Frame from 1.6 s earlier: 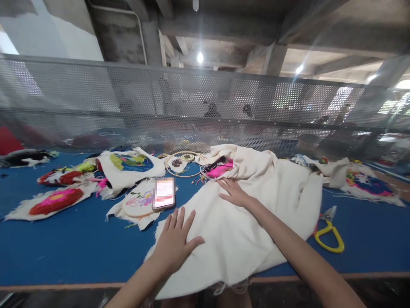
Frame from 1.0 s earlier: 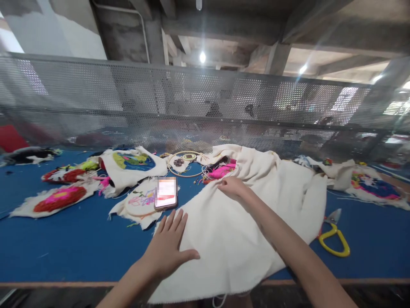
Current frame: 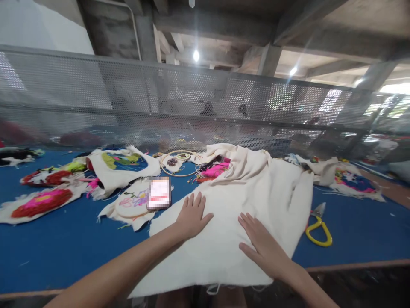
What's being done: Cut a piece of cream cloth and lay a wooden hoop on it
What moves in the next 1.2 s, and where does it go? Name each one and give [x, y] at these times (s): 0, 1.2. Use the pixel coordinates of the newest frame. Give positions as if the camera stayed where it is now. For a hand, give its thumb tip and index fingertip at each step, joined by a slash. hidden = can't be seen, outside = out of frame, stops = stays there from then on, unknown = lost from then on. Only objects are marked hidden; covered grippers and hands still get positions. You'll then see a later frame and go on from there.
large cream cloth: [234, 218] [244, 214]
left hand: [215, 214]/[206, 198] [244, 210]/[243, 198]
right hand: [240, 245]/[238, 217] [324, 223]/[322, 228]

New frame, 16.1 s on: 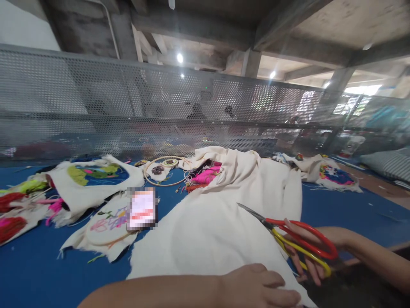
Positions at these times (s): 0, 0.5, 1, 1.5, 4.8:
large cream cloth: [227, 218] [228, 220] [230, 220] [228, 218] [222, 226]
red and yellow scissors: hidden hidden hidden [277, 222] [286, 247]

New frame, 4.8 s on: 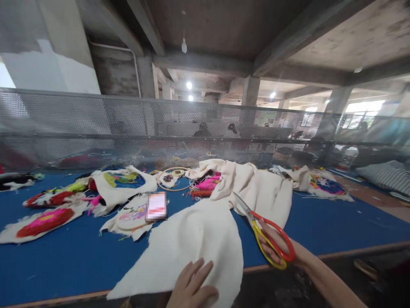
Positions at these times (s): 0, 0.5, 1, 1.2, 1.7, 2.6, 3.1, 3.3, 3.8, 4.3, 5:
large cream cloth: [218, 218] [219, 213] [222, 210] [222, 208] [221, 205] [220, 206] [217, 204] [215, 205] [216, 203] stops
red and yellow scissors: [264, 231] [270, 242] [276, 253] [278, 246] [268, 225] [266, 221] [257, 216] [252, 216] [256, 218] [251, 217] [250, 214]
left hand: [212, 307]/[214, 293] [207, 259]/[216, 254] [237, 215]/[231, 219] [233, 214]/[230, 220] [232, 214]/[231, 216] [232, 219]/[230, 225] [232, 216]/[230, 221] [232, 215]/[230, 221] [231, 209]/[230, 212] [235, 215]/[233, 218] [228, 207]/[218, 207]

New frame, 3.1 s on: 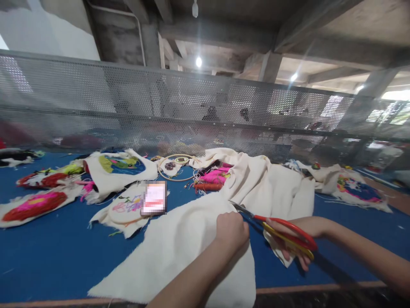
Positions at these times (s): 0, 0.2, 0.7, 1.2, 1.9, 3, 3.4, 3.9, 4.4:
large cream cloth: [224, 204] [222, 204] [223, 203] [223, 203] [225, 201] [217, 202] [215, 200] stops
red and yellow scissors: [277, 229] [269, 227] [274, 230] [266, 225] [267, 223] [256, 225] [248, 216] [257, 224] [245, 214]
left hand: [242, 221]/[238, 226] [242, 221]/[239, 225] [242, 214]/[239, 216] [245, 220]/[242, 223] [236, 208]/[224, 205] [219, 210]/[217, 199] [218, 211]/[220, 206] [216, 210]/[217, 209] [218, 209]/[218, 210]
right hand: [262, 222]/[286, 252] [258, 217]/[281, 253] [264, 219]/[283, 258] [254, 221]/[272, 246] [258, 223]/[273, 240] [249, 212]/[254, 240] [242, 211]/[251, 229] [253, 214]/[259, 243] [239, 208]/[249, 227]

